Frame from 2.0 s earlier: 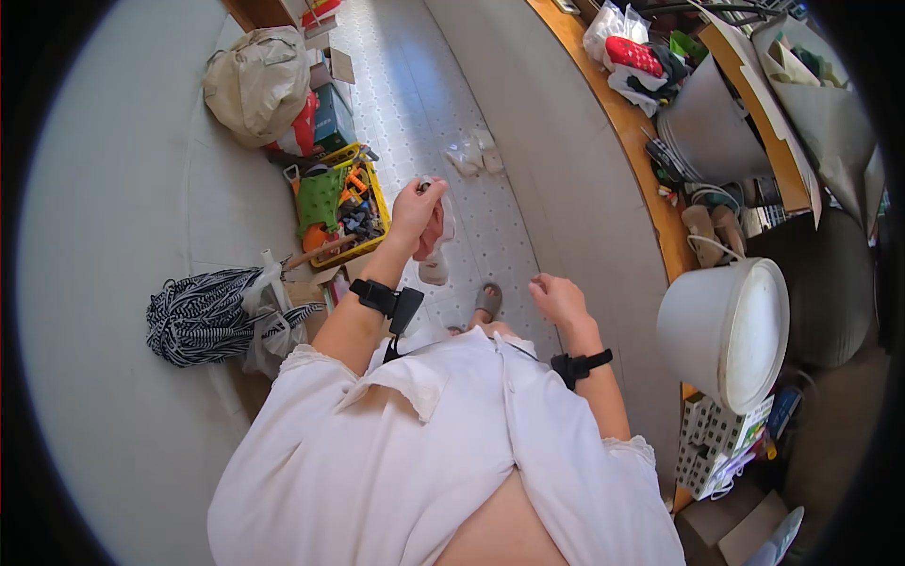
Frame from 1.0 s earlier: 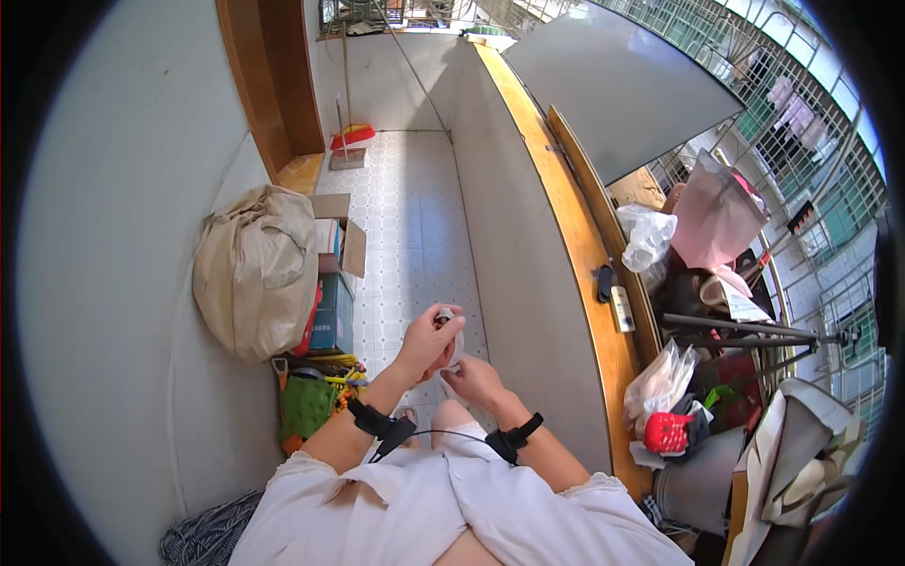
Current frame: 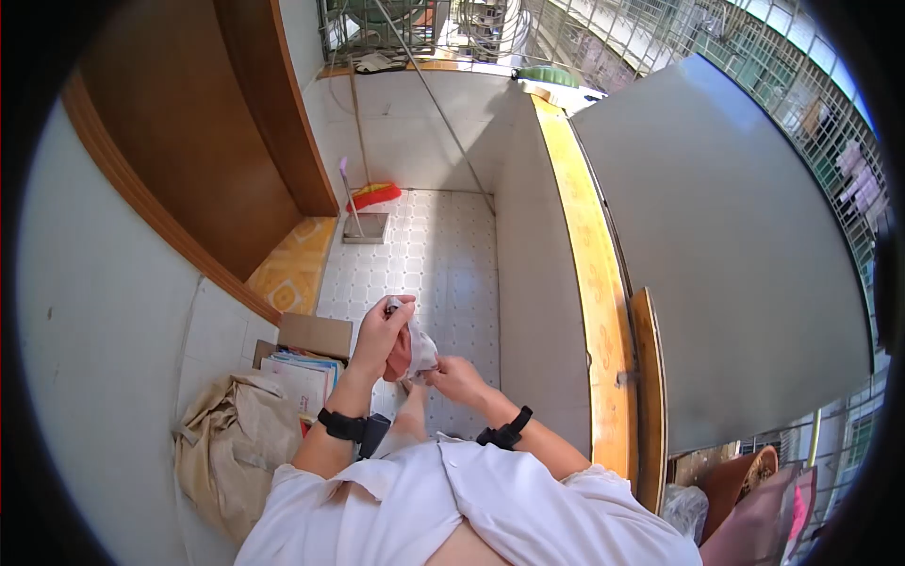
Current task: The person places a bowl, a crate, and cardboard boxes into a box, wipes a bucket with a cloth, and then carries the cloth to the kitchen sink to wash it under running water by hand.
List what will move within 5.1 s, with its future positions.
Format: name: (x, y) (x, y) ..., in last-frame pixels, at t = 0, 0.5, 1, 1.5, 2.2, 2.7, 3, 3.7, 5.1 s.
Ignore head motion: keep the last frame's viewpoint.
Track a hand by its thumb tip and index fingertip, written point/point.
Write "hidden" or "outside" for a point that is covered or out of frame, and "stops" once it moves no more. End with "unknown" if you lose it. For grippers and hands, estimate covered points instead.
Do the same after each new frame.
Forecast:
white and pink cloth: (410, 350) (383, 193) (306, 147) (233, 170) (146, 222) (119, 249) (111, 272) (76, 298) (56, 270)
brown wooden door with round knob: (191, 134) (191, 134) (191, 134) (191, 134) (127, 146) (100, 160) (90, 169) (87, 194) hidden
left hand: (409, 306)/(413, 301) (376, 161)/(379, 163) (295, 125)/(297, 133) (211, 160)/(213, 164) (132, 225)/(135, 228) (107, 252)/(109, 253) (97, 279)/(100, 280) (71, 294)/(73, 296) (54, 266)/(56, 267)
right hand: (425, 374)/(426, 371) (386, 220)/(382, 225) (314, 146)/(312, 155) (246, 162)/(240, 166) (146, 177)/(148, 182) (124, 204)/(123, 209) (107, 217)/(106, 217) (82, 257)/(84, 259) (62, 260)/(63, 263)

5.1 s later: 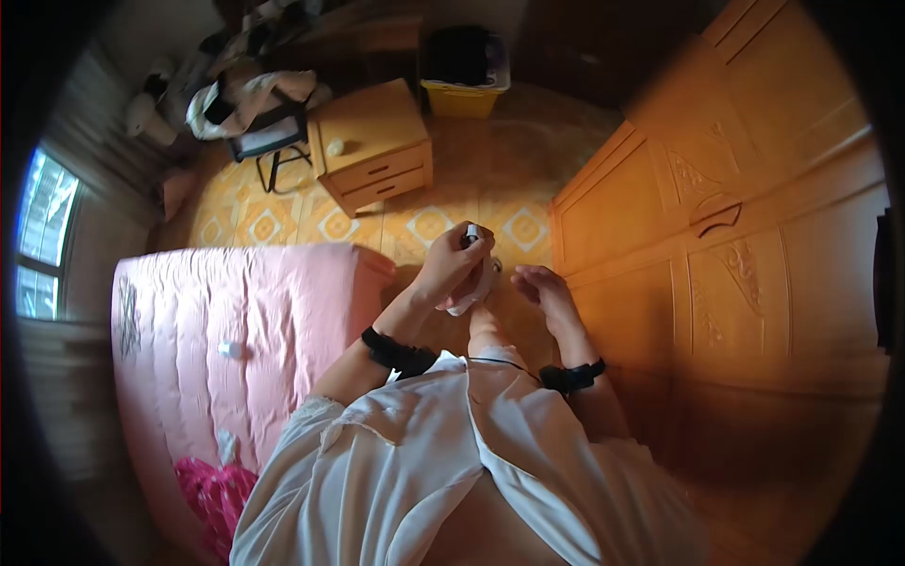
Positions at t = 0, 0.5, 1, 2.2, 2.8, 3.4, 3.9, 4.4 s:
white and pink cloth: (472, 283) (518, 56) (572, 10) (715, 53) (763, 101) (779, 134) (786, 155) (800, 161)
left hand: (488, 242)/(488, 242) (526, 35)/(524, 40) outside/(581, 4) (725, 54)/(724, 56) (769, 104)/(768, 106) (783, 136)/(781, 137) (789, 158)/(787, 159) (803, 163)/(802, 164)
right hand: (530, 272)/(521, 269) (549, 76)/(541, 81) (580, 17)/(573, 19) (718, 59)/(716, 60) (766, 124)/(764, 125) (766, 195)/(762, 196) (748, 187)/(745, 187) (771, 187)/(768, 188)

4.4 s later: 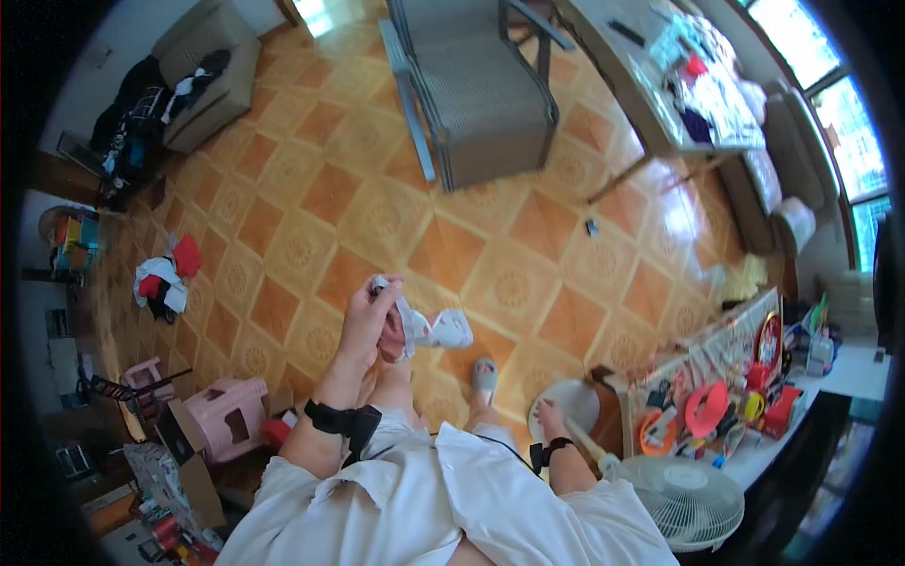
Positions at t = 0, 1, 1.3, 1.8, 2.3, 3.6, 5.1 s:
white and pink cloth: (410, 328) (232, 24) outside outside outside outside outside
left hand: (396, 285)/(399, 281) (225, 12)/(228, 16) outside outside outside outside outside
right hand: (540, 400)/(539, 401) (293, 17)/(293, 22) outside outside outside outside outside

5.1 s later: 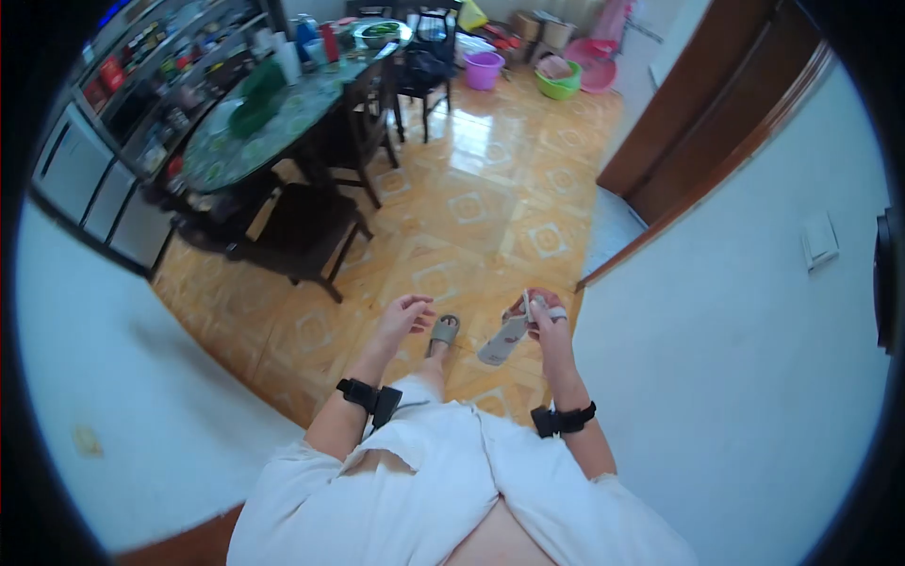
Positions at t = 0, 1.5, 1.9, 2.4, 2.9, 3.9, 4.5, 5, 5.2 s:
white and pink cloth: (516, 324) (695, 186) (727, 229) (751, 282) (777, 346) (802, 473) (770, 503) stops
left hand: (424, 301)/(433, 300) (700, 123)/(702, 128) (747, 174)/(746, 179) (783, 243)/(781, 249) (812, 312)/(811, 317) (817, 425)/(814, 428) (812, 466)/(810, 469) (802, 484)/(799, 486) (796, 493)/(792, 495)
right hand: (535, 304)/(533, 298) (718, 154)/(716, 156) (757, 203)/(755, 208) (781, 261)/(779, 262) (804, 327)/(802, 330) (823, 460)/(821, 463) (790, 503)/(786, 505) (778, 533)/(776, 532) (777, 532)/(776, 531)

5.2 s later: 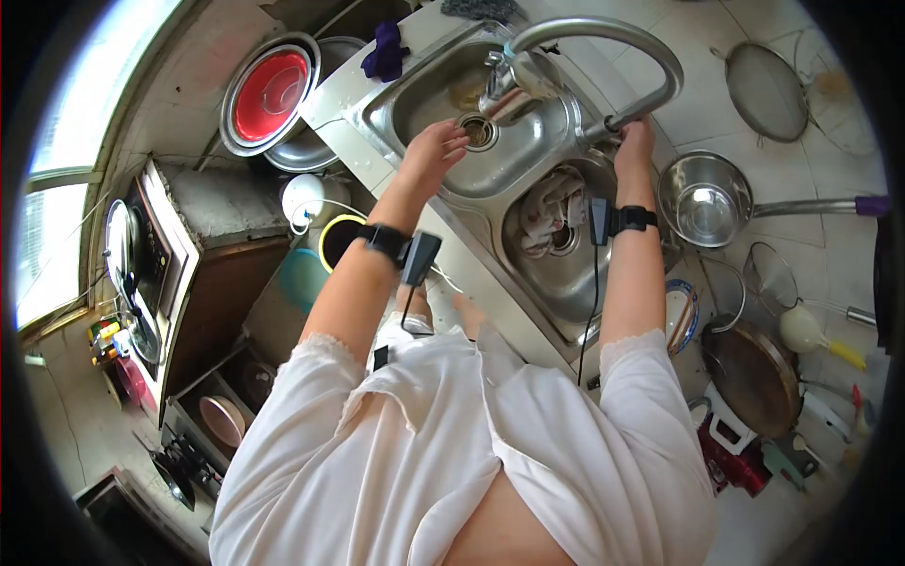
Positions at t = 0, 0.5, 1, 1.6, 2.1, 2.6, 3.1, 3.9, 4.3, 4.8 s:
white and pink cloth: (550, 209) (550, 209) (550, 209) (550, 209) (550, 209) (553, 218) (555, 225) (550, 236) (561, 233) (550, 222)
curved steel faucet spout: (622, 35) (622, 35) (622, 35) (622, 35) (608, 40) (672, 137) (708, 170) stops
left hand: (449, 124)/(462, 124) (516, 92)/(522, 88) (479, 94)/(479, 77) (487, 84)/(497, 93) (477, 18)/(513, 34) (550, 182)/(579, 168) (531, 201)/(535, 184) (550, 220)/(556, 223) (551, 203)/(553, 209) (554, 220)/(566, 227)
right hand: (639, 104)/(626, 106) (547, 116)/(541, 111) (484, 75)/(482, 83) (474, 100)/(480, 88) (561, 191)/(563, 189) (518, 221)/(529, 216) (545, 249)/(553, 242) (554, 228)/(553, 234) (584, 242)/(588, 242) (560, 203)/(560, 216)

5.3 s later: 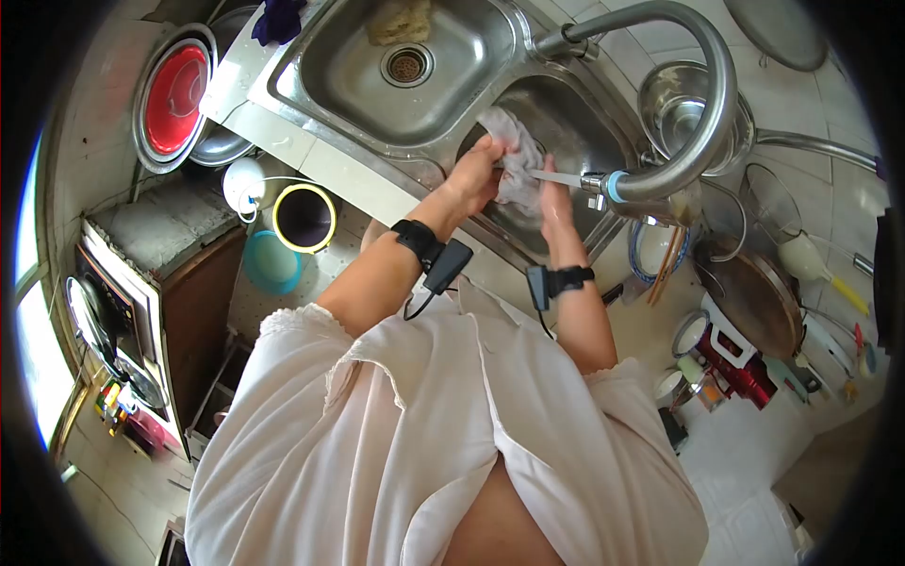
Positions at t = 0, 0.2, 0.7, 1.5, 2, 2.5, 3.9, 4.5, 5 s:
white and pink cloth: (518, 163) (525, 171) (545, 177) (529, 183) (500, 132) (532, 167) (584, 218) (622, 246) (606, 239)
left hand: (500, 140)/(517, 139) (490, 143)/(511, 140) (489, 149)/(501, 144) (503, 132)/(512, 135) (507, 125)/(517, 143) (528, 139)/(537, 138) (546, 142)/(551, 146) (574, 193)/(580, 183) (569, 198)/(583, 183)
right hand: (549, 156)/(542, 166) (543, 171)/(542, 166) (578, 184)/(580, 181) (558, 166)/(552, 167) (483, 132)/(491, 145) (555, 158)/(553, 164) (640, 217)/(619, 202) (679, 260)/(666, 230) (675, 240)/(650, 213)

